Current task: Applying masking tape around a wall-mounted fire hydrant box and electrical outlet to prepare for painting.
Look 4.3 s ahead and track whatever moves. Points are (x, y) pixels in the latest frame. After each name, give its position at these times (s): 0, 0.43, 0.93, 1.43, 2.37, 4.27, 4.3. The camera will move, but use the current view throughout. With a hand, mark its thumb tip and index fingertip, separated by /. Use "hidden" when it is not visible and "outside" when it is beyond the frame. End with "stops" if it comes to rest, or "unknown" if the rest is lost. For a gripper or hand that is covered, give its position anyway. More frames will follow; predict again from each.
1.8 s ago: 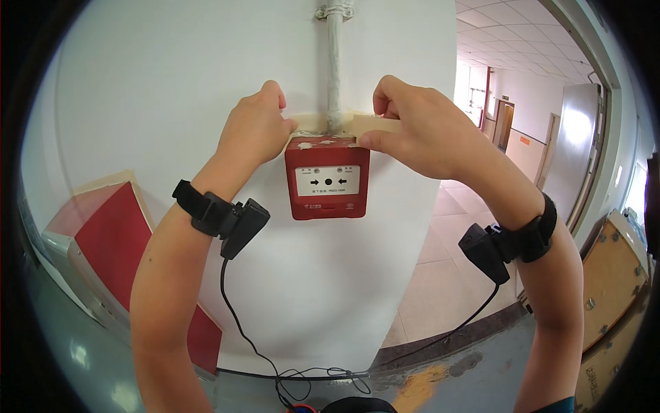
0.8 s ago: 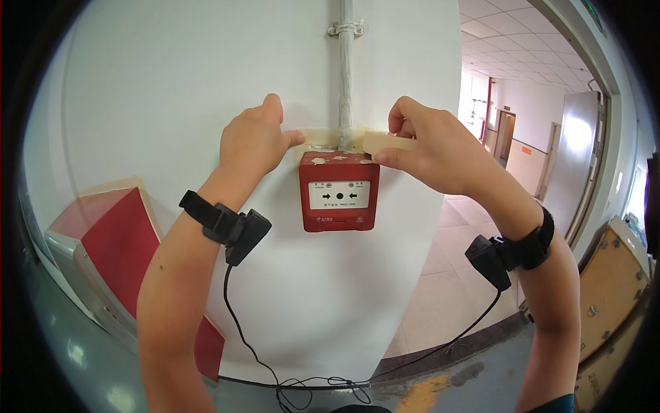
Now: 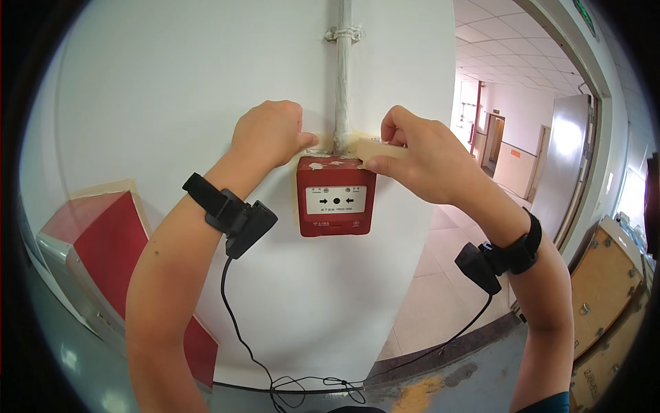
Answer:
beige masking tape roll: (382, 152) (379, 151) (377, 148) (379, 147) (385, 147) (397, 138) (398, 137)
left hand: (309, 142)/(285, 136) (310, 141)/(285, 134) (317, 143)/(292, 134) (315, 139)/(292, 137) (315, 136)/(297, 137) (340, 138)/(352, 143) (340, 137)/(353, 143)
right hand: (372, 161)/(392, 141) (365, 160)/(388, 139) (363, 158)/(387, 138) (364, 158)/(387, 136) (375, 156)/(395, 136) (387, 146)/(402, 118) (388, 146)/(402, 117)

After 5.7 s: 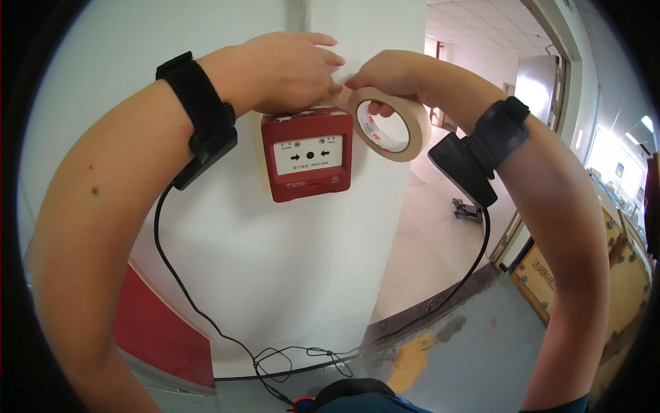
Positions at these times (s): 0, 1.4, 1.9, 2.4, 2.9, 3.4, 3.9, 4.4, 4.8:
beige masking tape roll: (389, 124) (408, 107) (486, 104) (470, 126) (473, 133) (468, 128) (444, 132) (398, 115) (349, 107)
left hand: (307, 94)/(324, 93) (311, 114)/(322, 111) (312, 88)/(323, 94) (305, 112)/(320, 109) (310, 116)/(319, 112) (270, 55)/(303, 59) (228, 135)/(258, 123) (222, 142)/(243, 128) (235, 139)/(260, 121)
right hand: (351, 87)/(355, 102) (364, 71)/(375, 83) (460, 67)/(457, 67) (450, 97)/(452, 97) (459, 103)/(455, 106) (452, 96)/(449, 93) (432, 106)/(432, 110) (395, 83)/(389, 88) (353, 98)/(349, 101)

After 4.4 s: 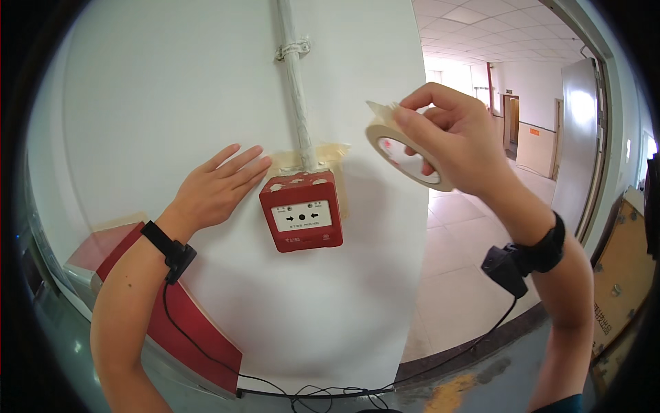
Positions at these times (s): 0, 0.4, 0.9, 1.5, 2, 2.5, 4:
beige masking tape roll: (408, 155) (356, 149) (429, 157) (490, 249) (486, 324) (455, 346) outside
left hand: (243, 183)/(264, 169) (255, 180)/(277, 162) (258, 166)/(278, 149) (269, 216)/(283, 193) (290, 250)/(291, 229) (298, 279)/(298, 260) outside
right hand: (399, 117)/(399, 123) (357, 139)/(357, 141) (463, 137)/(456, 130) (526, 245)/(519, 245) (507, 325)/(505, 325) (466, 343)/(465, 344) (367, 405)/(367, 390)

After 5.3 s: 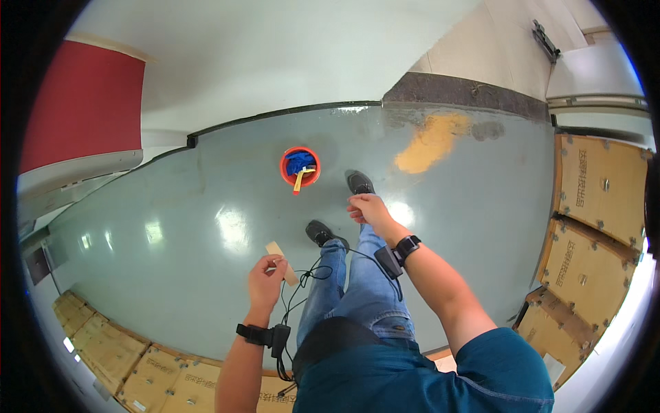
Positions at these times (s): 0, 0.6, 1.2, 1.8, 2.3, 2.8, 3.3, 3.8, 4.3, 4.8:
beige masking tape roll: (280, 262) (296, 252) (296, 247) (289, 245) (287, 249) (294, 243) (273, 252) (269, 240) (277, 237) (278, 234)
left hand: (283, 261)/(281, 259) (299, 251)/(298, 251) (300, 246)/(299, 246) (293, 243)/(291, 242) (292, 247)/(290, 247) (300, 244)/(298, 244) (280, 259)/(278, 258) (275, 247)/(273, 246) (284, 245)/(282, 243) (284, 241)/(282, 239)
right hand: (352, 197)/(348, 198) (359, 171)/(357, 175) (354, 188)/(351, 191) (361, 182)/(357, 185) (357, 181)/(354, 184) (360, 173)/(358, 176) (318, 192)/(317, 194) (293, 192)/(294, 197) (301, 187)/(302, 192) (290, 166)/(299, 159)

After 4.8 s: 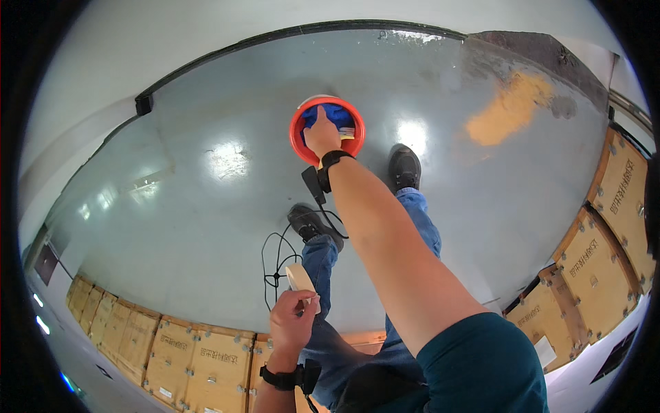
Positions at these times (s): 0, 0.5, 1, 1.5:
beige masking tape roll: (302, 285) (309, 284) (270, 325) hidden
blue cloth: (332, 115) (324, 119) (372, 206) hidden
left hand: (315, 299)/(311, 296) (324, 298)/(320, 293) (288, 339)/(283, 334) outside
right hand: (306, 128)/(320, 113) (329, 126)/(331, 128) (394, 159)/(379, 164) unknown

